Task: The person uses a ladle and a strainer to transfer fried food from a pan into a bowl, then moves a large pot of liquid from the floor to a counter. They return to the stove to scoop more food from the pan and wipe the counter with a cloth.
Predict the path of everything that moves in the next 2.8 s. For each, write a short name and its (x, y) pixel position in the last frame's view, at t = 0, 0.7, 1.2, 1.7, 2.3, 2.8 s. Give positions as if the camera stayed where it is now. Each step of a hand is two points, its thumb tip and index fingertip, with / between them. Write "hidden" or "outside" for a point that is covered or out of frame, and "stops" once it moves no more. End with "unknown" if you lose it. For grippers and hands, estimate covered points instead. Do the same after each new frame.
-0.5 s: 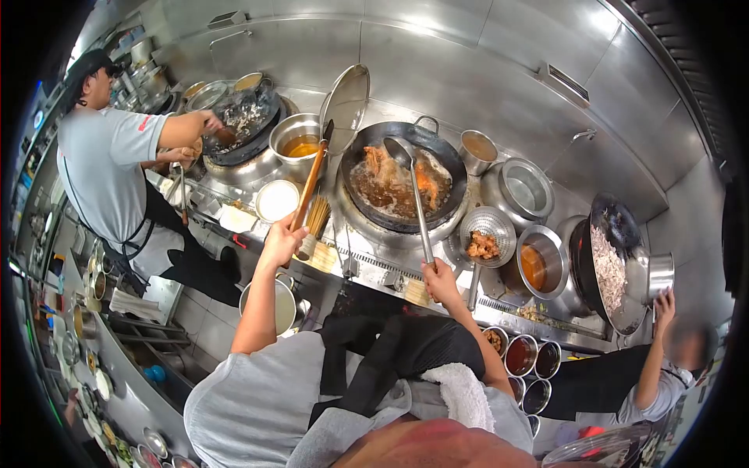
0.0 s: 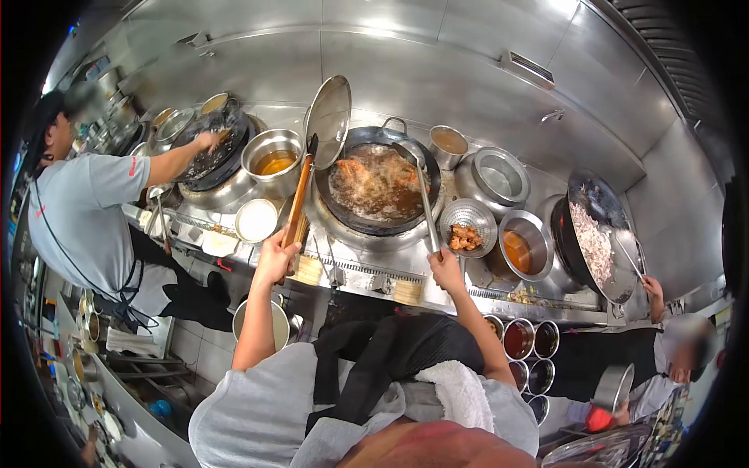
mesh strainer with wooden handle: (322, 133) (333, 140) (496, 212) (536, 251) stops
long steel ladle: (423, 187) (422, 191) (525, 221) (541, 256) (517, 241) (513, 243)
left hand: (299, 245)/(296, 226) (306, 250)/(304, 235) (425, 278)/(426, 274) (479, 302)/(480, 315) (459, 280)/(460, 293) (460, 265)/(456, 268)
right hand: (429, 255)/(434, 260) (427, 259)/(430, 261) (487, 291)/(489, 283) (508, 316)/(508, 312) (500, 316)/(498, 310) (498, 319)/(497, 314)

